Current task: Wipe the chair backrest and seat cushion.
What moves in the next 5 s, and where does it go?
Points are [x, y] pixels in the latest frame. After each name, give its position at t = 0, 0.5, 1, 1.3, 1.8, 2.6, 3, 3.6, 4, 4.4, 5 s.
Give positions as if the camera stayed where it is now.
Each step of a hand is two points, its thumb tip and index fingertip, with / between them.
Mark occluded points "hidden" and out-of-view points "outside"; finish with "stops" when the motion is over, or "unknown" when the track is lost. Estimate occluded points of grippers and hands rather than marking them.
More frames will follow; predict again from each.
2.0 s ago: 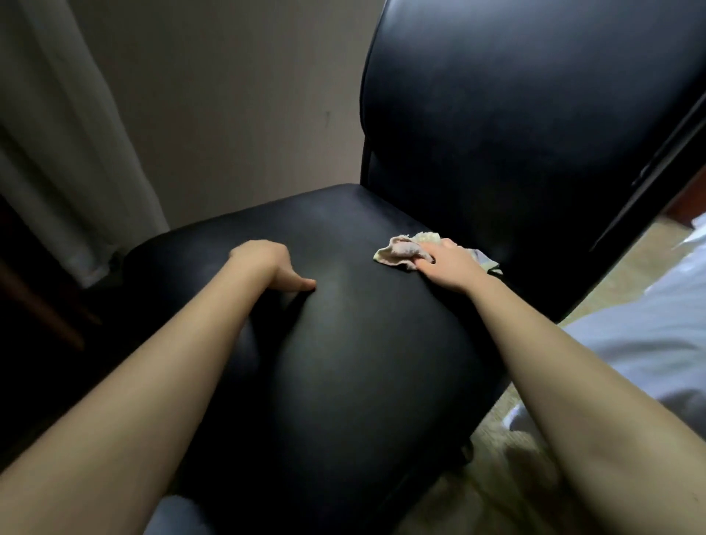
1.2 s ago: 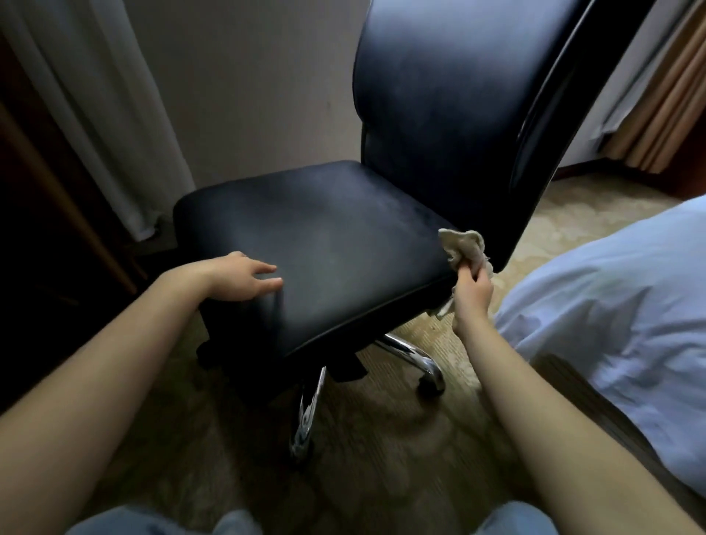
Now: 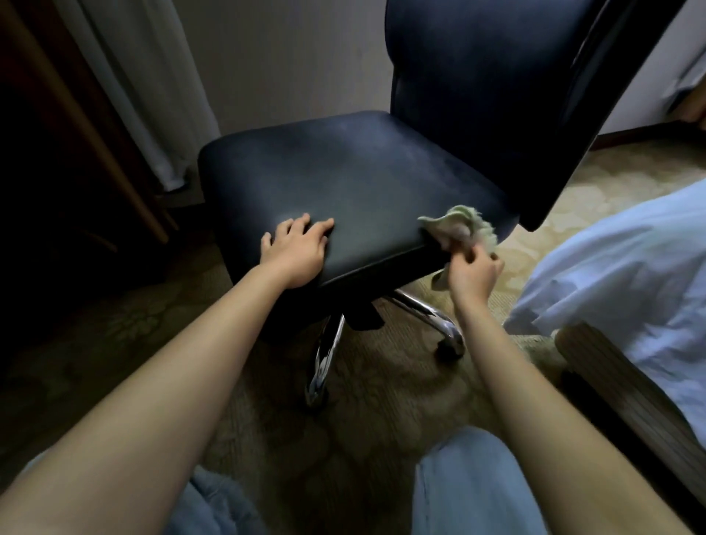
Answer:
black office swivel chair: [397, 176] [402, 180] [403, 176] [405, 173] [396, 173] [368, 165] [359, 176] [349, 179] [339, 185] [341, 188] [326, 184]
pale green cleaning cloth: [460, 235] [330, 304] [403, 273] [443, 245] [448, 223] [450, 253] [509, 246] [437, 269] [381, 275] [324, 316] [471, 271]
left hand: [323, 234]/[329, 217] [323, 235]/[327, 217] [324, 235]/[330, 217] [319, 231]/[325, 214] [329, 234]/[329, 216] [379, 238]/[384, 207] [247, 223]/[243, 206] [244, 223]/[229, 216] [244, 227]/[248, 244] [243, 230]/[251, 250] [286, 286]/[302, 269]
right hand: [457, 251]/[461, 238] [325, 320]/[340, 288] [400, 288]/[411, 267] [439, 263]/[456, 239] [444, 240]/[451, 224] [454, 273]/[453, 253] [503, 265]/[510, 255] [428, 282]/[443, 260] [354, 293]/[371, 273] [312, 330]/[306, 301] [460, 281]/[463, 269]

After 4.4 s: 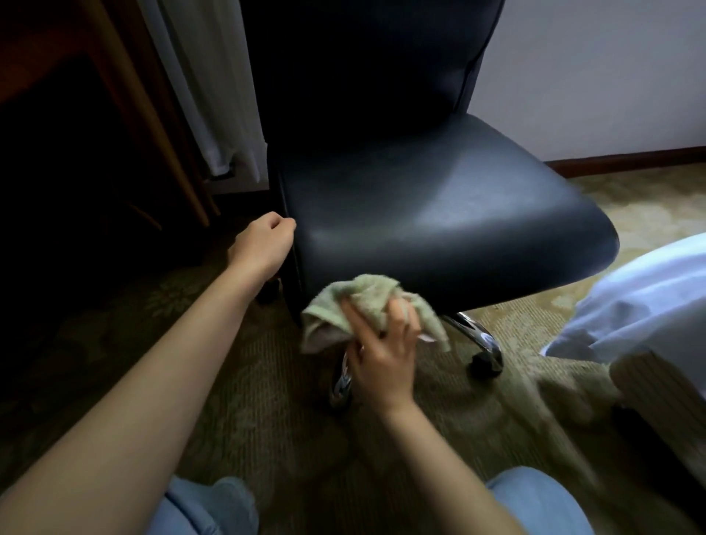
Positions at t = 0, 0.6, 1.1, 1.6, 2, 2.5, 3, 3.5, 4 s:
black office swivel chair: [397, 176] [382, 170] [357, 165] [366, 166] [358, 170] [367, 169] [360, 174] [364, 169] [358, 163]
pale green cleaning cloth: [366, 311] [531, 280] [577, 318] [397, 265] [601, 266] [414, 268] [585, 234] [389, 250] [494, 208]
left hand: [290, 213]/[297, 235] [329, 276]/[348, 259] [430, 298]/[444, 273] [320, 226]/[346, 206] [338, 234]/[369, 211] [383, 239]/[402, 234] [348, 220]/[356, 214] [314, 182]/[326, 177] [324, 177]/[332, 181]
right hand: [352, 326]/[349, 294] [517, 290]/[520, 278] [559, 329]/[557, 326] [374, 275]/[411, 258] [575, 274]/[589, 269] [393, 287]/[423, 258] [568, 240]/[577, 236] [375, 276]/[372, 249] [454, 207]/[456, 204]

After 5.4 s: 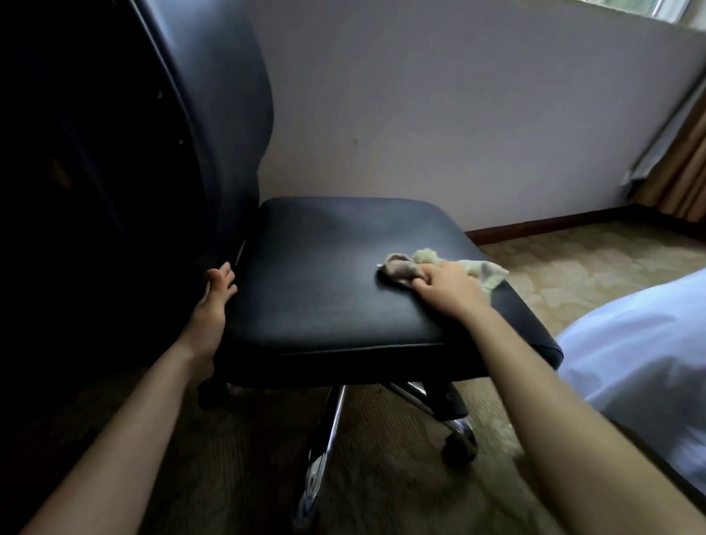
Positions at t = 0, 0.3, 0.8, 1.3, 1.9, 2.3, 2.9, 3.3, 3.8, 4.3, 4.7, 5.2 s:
black office swivel chair: [292, 254] [294, 249] [332, 239] [354, 259] [355, 252] [349, 259] [358, 244] [359, 246] [361, 250] [360, 245] [353, 246] [353, 243]
pale green cleaning cloth: [439, 272] [472, 288] [405, 363] [499, 269] [445, 306] [482, 292] [398, 278] [447, 284] [271, 262] [447, 257] [329, 246] [434, 244]
left hand: [214, 267]/[230, 259] [230, 265]/[231, 260] [336, 278]/[307, 264] [295, 265]/[275, 260] [302, 292]/[274, 281] [287, 283]/[260, 267] [236, 264]/[220, 257] [223, 266]/[190, 273] [205, 268]/[181, 274] [222, 281]/[199, 270] [236, 252]/[214, 251] [233, 254]/[207, 250]
right hand: [416, 280]/[416, 282] [469, 299]/[462, 294] [396, 401]/[369, 354] [485, 277]/[480, 271] [431, 325]/[425, 300] [466, 303]/[463, 286] [386, 291]/[380, 285] [431, 294]/[429, 297] [240, 280]/[240, 277] [441, 269]/[443, 277] [296, 258]/[296, 246] [416, 252]/[417, 255]

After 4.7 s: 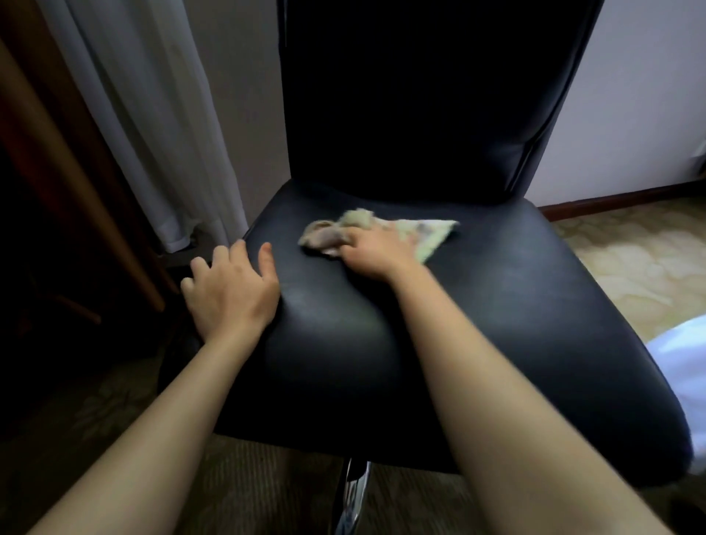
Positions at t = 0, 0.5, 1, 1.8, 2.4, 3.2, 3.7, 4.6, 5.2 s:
black office swivel chair: [406, 237] [406, 233] [398, 228] [432, 220] [472, 214] [500, 250] [503, 271] [525, 252] [616, 275]
pale green cleaning cloth: [373, 235] [504, 233] [310, 226] [519, 242] [525, 251] [458, 377] [543, 364] [560, 336] outside
left hand: [263, 246]/[236, 244] [259, 249]/[228, 242] [267, 246]/[262, 254] [274, 222]/[260, 239] [389, 271]/[364, 255] [369, 267]/[354, 258] [373, 329]/[360, 312] [344, 376]/[341, 346] [470, 253]/[439, 184]
right hand: [334, 250]/[332, 235] [481, 243]/[478, 246] [277, 244]/[274, 233] [511, 259]/[499, 261] [513, 263]/[499, 264] [451, 416]/[426, 370] [522, 382]/[540, 368] [540, 354]/[512, 321] outside

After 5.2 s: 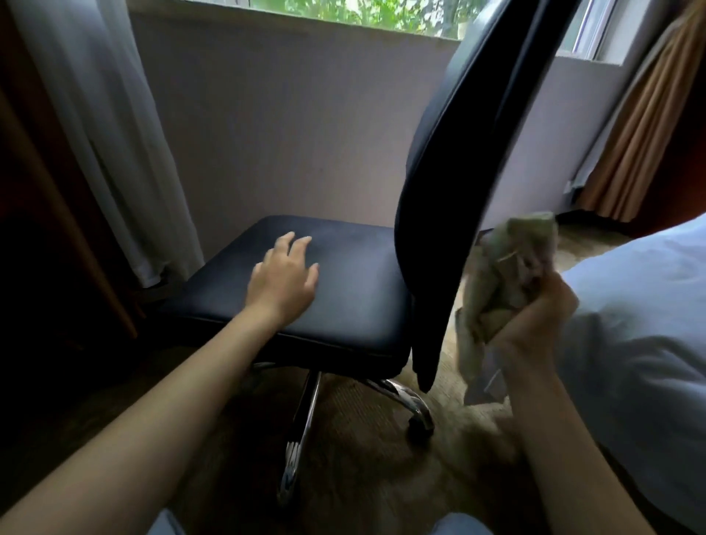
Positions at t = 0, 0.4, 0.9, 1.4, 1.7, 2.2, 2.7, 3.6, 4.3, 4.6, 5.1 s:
black office swivel chair: [381, 265] [386, 251] [394, 208] [389, 154] [374, 147] [381, 104] [363, 67] [358, 76] [360, 70] [374, 67] [405, 22]
pale green cleaning cloth: [504, 289] [468, 243] [433, 251] [511, 122] outside outside outside outside outside outside outside
left hand: [314, 258]/[302, 228] [416, 152]/[395, 132] [416, 74]/[347, 13] [309, 68]/[280, 51] [251, 54]/[225, 47] unknown
right hand: [517, 260]/[504, 280] [471, 242]/[449, 265] [451, 220]/[439, 257] [545, 81]/[523, 124] outside outside outside outside outside outside outside

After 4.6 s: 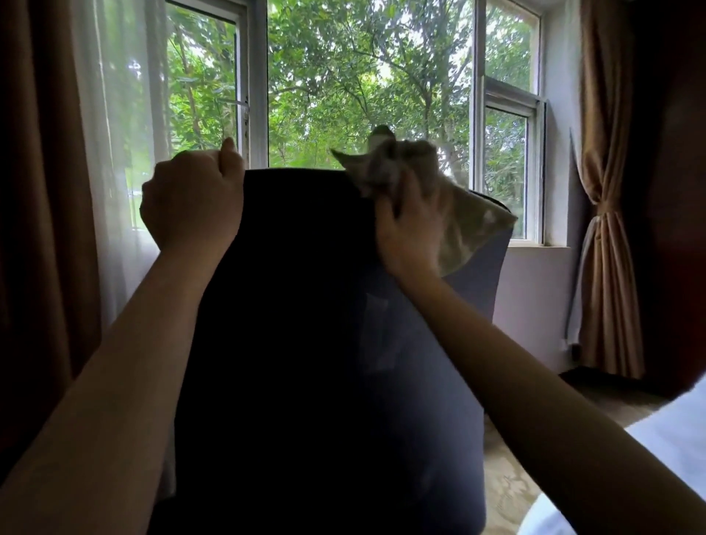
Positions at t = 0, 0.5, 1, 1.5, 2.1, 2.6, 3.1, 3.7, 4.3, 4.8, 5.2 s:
black office swivel chair: [331, 359] [338, 361] [339, 358] [341, 355] [340, 364] [334, 371] [334, 368] [328, 364] [320, 364] stops
pale green cleaning cloth: [428, 199] [308, 200] [339, 187] [471, 169] [324, 223] [480, 222] [350, 218] [438, 231] [412, 226] [400, 207] [309, 219]
left hand: [228, 130]/[217, 162] [256, 113]/[241, 192] [232, 129]/[239, 188] [213, 158]/[237, 191] [233, 172]/[254, 186] [263, 171]/[270, 191] [260, 172]/[266, 193] [250, 170]/[256, 192] [204, 176]/[219, 200] [190, 174]/[200, 200] [176, 176]/[180, 215]
right hand: [380, 190]/[396, 160] [254, 242]/[256, 200] [296, 210]/[305, 153] [466, 174]/[464, 179] [293, 251]/[284, 210] [467, 203]/[488, 206] [313, 244]/[316, 208] [400, 226]/[429, 202] [375, 253]/[383, 208] [334, 220]/[347, 178] [291, 259]/[275, 219]

